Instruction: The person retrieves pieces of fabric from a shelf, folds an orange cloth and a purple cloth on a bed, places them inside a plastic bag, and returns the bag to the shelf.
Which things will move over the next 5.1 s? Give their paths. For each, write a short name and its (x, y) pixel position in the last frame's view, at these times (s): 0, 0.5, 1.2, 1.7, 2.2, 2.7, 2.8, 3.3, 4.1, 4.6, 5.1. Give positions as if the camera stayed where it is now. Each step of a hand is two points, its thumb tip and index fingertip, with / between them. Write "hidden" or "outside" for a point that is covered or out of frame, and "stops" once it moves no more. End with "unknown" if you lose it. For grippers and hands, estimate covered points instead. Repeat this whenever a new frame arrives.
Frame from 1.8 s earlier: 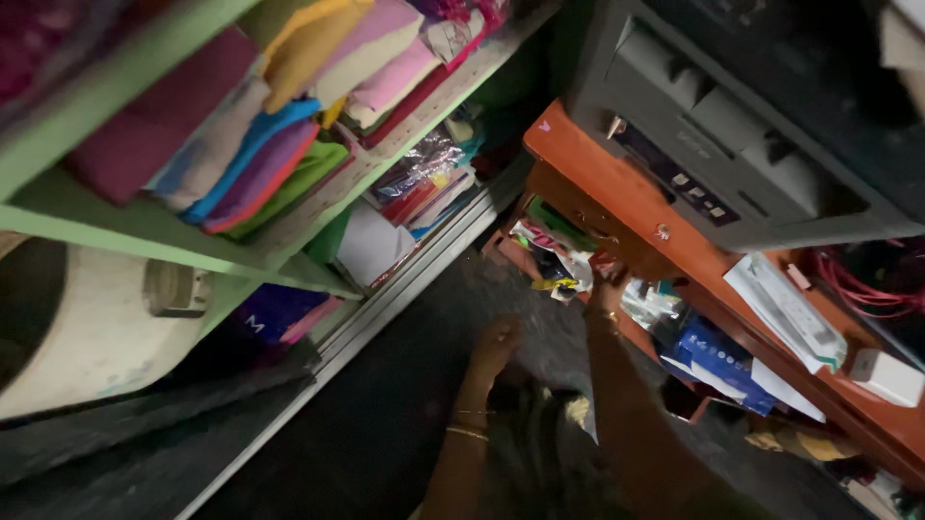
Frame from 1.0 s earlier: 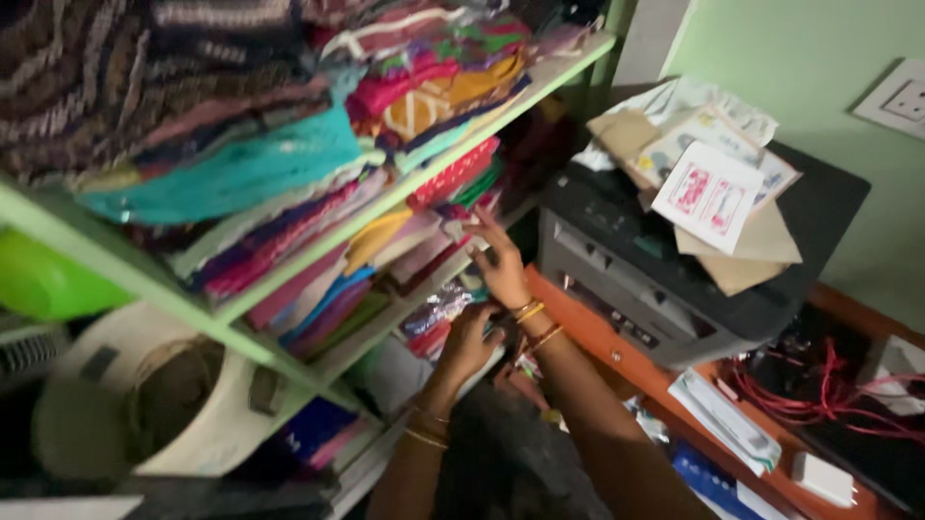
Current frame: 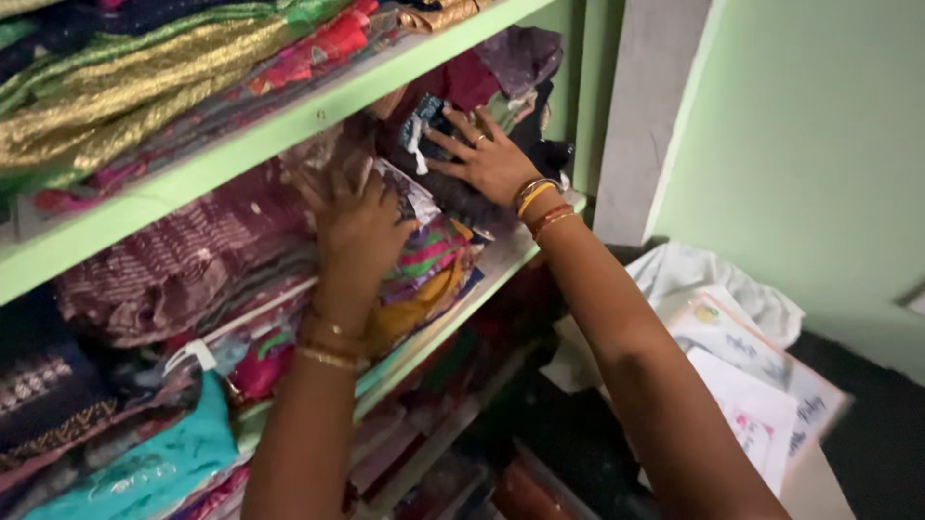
bunch of olive, maroon and dark fabrics: (488, 98) (530, 96) (510, 78) (527, 55) (515, 63) (505, 63) (501, 67) (497, 60) (502, 104) (497, 151) (485, 160)
left hand: (417, 226)/(394, 192) (425, 246)/(400, 208) (446, 205)/(437, 136) (390, 76)/(386, 32) (432, 105)/(382, 41) (437, 146)/(428, 73) (435, 143)/(422, 77) (434, 114)/(395, 52) (477, 123)/(461, 88) (446, 122)/(430, 107) (438, 155)/(409, 112)
right hand: (465, 170)/(430, 159) (491, 103)/(460, 82) (492, 131)/(459, 95) (511, 134)/(473, 110) (520, 103)/(545, 19) (509, 111)/(522, 78) (508, 116)/(512, 81) (519, 136)/(499, 97) (514, 183)/(509, 162) (551, 144)/(558, 106) (537, 131)/(555, 99)

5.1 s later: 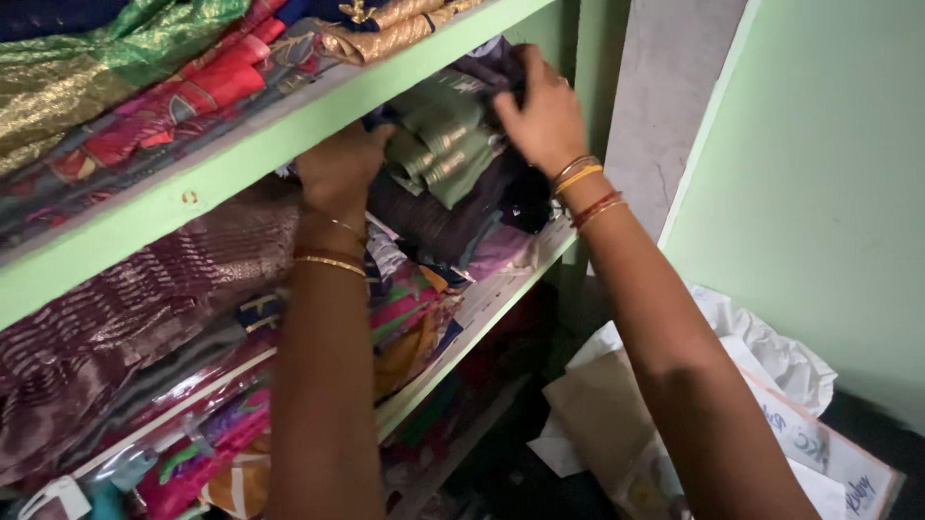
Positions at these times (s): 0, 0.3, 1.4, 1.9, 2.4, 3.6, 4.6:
orange cloth with printed stamp: hidden hidden hidden (478, 110) (426, 113) outside hidden
purple elephant-print cloth: hidden hidden (474, 112) (548, 102) (488, 107) outside outside
bunch of olive, maroon and dark fabrics: (448, 127) (462, 154) (447, 177) (403, 79) hidden hidden hidden
left hand: (393, 126)/(354, 79) (421, 158)/(365, 101) (415, 159)/(360, 121) (378, 140)/(363, 82) (477, 194)/(406, 103) outside unknown
right hand: (503, 90)/(518, 50) (428, 112)/(412, 94) (494, 45)/(475, 50) (532, 20)/(497, 53) (473, 49)/(432, 62) outside outside

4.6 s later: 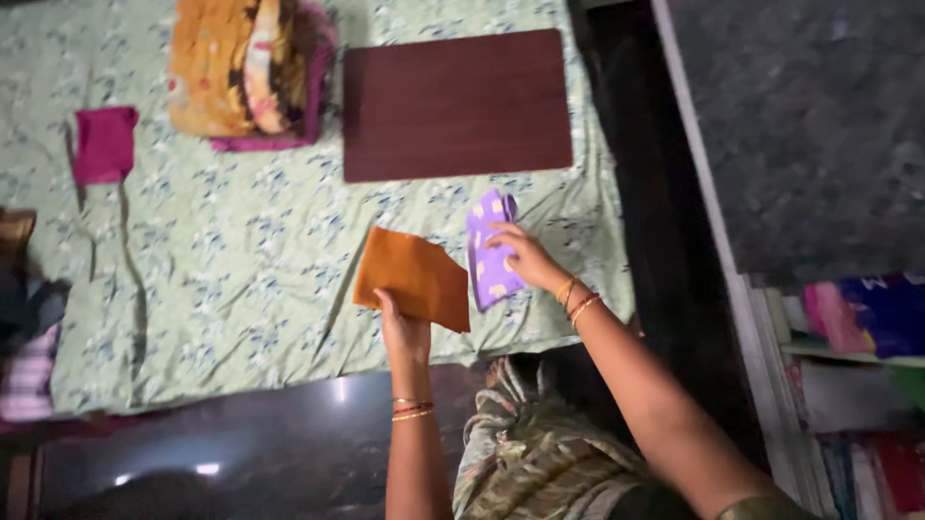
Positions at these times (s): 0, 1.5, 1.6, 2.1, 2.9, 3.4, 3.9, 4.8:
orange cloth with printed stamp: (413, 277) (386, 267) (396, 271) (451, 317) (455, 276) (467, 276) (464, 274) (457, 268)
purple elephant-print cloth: (494, 248) (454, 226) stops
left hand: (376, 293)/(391, 271) (345, 290)/(377, 254) (353, 289)/(385, 255) (282, 292)/(287, 268) (478, 294)/(444, 260) (470, 287)/(457, 259) (445, 281)/(464, 271) (339, 306)/(351, 285)
right hand: (515, 259)/(492, 248) (432, 318)/(401, 277) (440, 306)/(397, 278) (468, 290)/(436, 268) (470, 251)/(456, 255) (473, 250)/(469, 258) (482, 244)/(472, 251) (579, 195)/(567, 196)

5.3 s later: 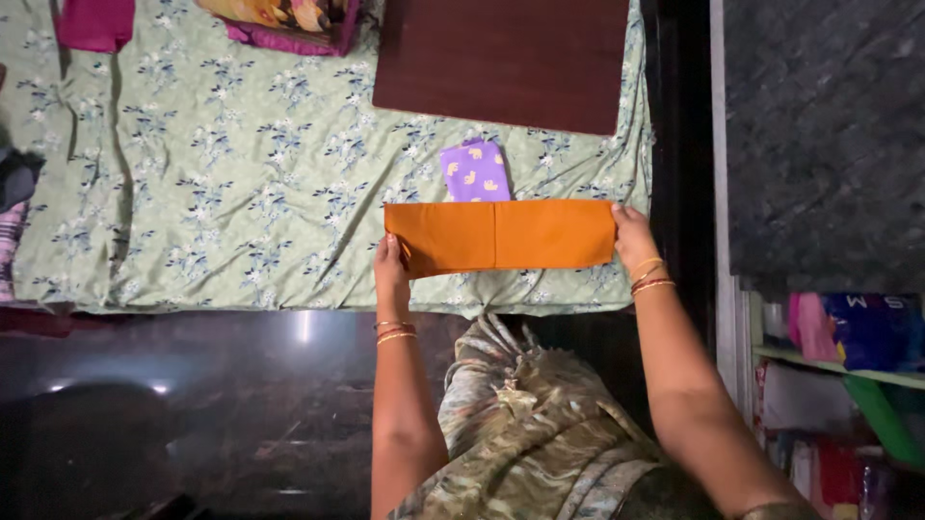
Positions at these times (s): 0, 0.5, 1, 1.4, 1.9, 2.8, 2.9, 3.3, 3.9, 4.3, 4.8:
orange cloth with printed stamp: (496, 235) (491, 233) (482, 239) (479, 240) (475, 223) (488, 218) (490, 219) (492, 218) (492, 217) (465, 176) (419, 185)
left hand: (390, 236)/(401, 230) (407, 246)/(398, 243) (450, 256)/(445, 255) (443, 257)/(440, 257) (438, 200)/(424, 189) (479, 266)/(478, 265) (484, 264)/(482, 265) (488, 263)/(486, 259) (479, 261)/(472, 258) (420, 226)/(404, 225) (415, 252)/(412, 248)
right hand: (614, 202)/(602, 204) (567, 236)/(574, 227) (556, 265)/(551, 260) (554, 249)/(556, 248) (570, 181)/(565, 180) (547, 213)/(552, 189) (537, 205)/(539, 181) (505, 183)/(497, 165) (501, 173)/(508, 176) (474, 117)/(477, 124) (481, 165)/(484, 164)

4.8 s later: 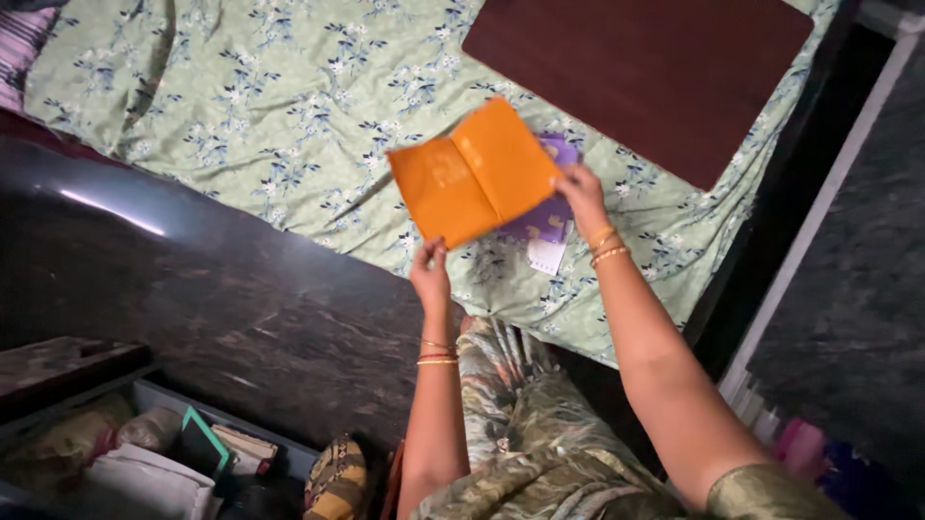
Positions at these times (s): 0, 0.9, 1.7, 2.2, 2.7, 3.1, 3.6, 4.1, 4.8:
orange cloth with printed stamp: (474, 173) (493, 206) (488, 228) (479, 213) (488, 152) (504, 188) (501, 188) (501, 175) (514, 176)
left hand: (440, 247)/(439, 240) (474, 257)/(474, 255) (436, 248)/(456, 250) (448, 235)/(447, 221) (395, 197)/(400, 185) (422, 250)/(407, 239) (493, 188)/(476, 165) (462, 177)/(436, 155) (487, 184)/(473, 157)
right hand: (553, 180)/(556, 179) (548, 212)/(558, 189) (545, 271)/(535, 275) (539, 217)/(526, 215) (588, 183)/(568, 156) (523, 266)/(520, 241) (488, 200)/(476, 173) (502, 178)/(503, 144) (503, 164)/(499, 135)

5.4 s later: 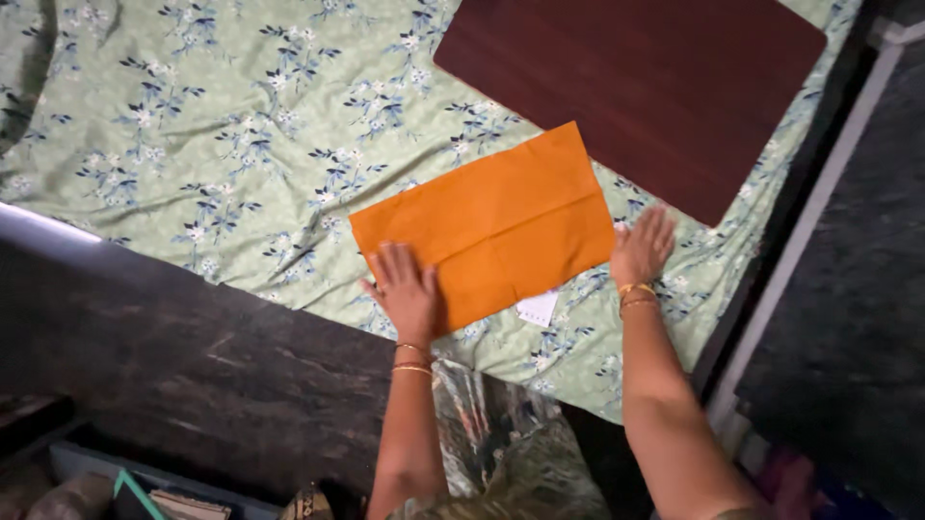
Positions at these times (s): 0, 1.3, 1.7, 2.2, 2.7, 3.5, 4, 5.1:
orange cloth with printed stamp: (487, 228) (532, 202) (536, 208) (532, 209) (537, 210) (530, 215) (485, 237) (489, 233)
left hand: (430, 268)/(402, 245) (584, 244)/(552, 208) (502, 269)/(484, 264) (501, 269)/(492, 272) (507, 273)/(506, 273) (478, 200)/(475, 170) (418, 271)/(404, 262) (455, 227)/(439, 186)
right hand: (617, 224)/(647, 205) (539, 278)/(530, 274) (555, 275)/(552, 273) (551, 277)/(549, 278) (534, 285)/(558, 282) (594, 266)/(601, 239) (527, 295)/(528, 264) (484, 269)/(504, 226)

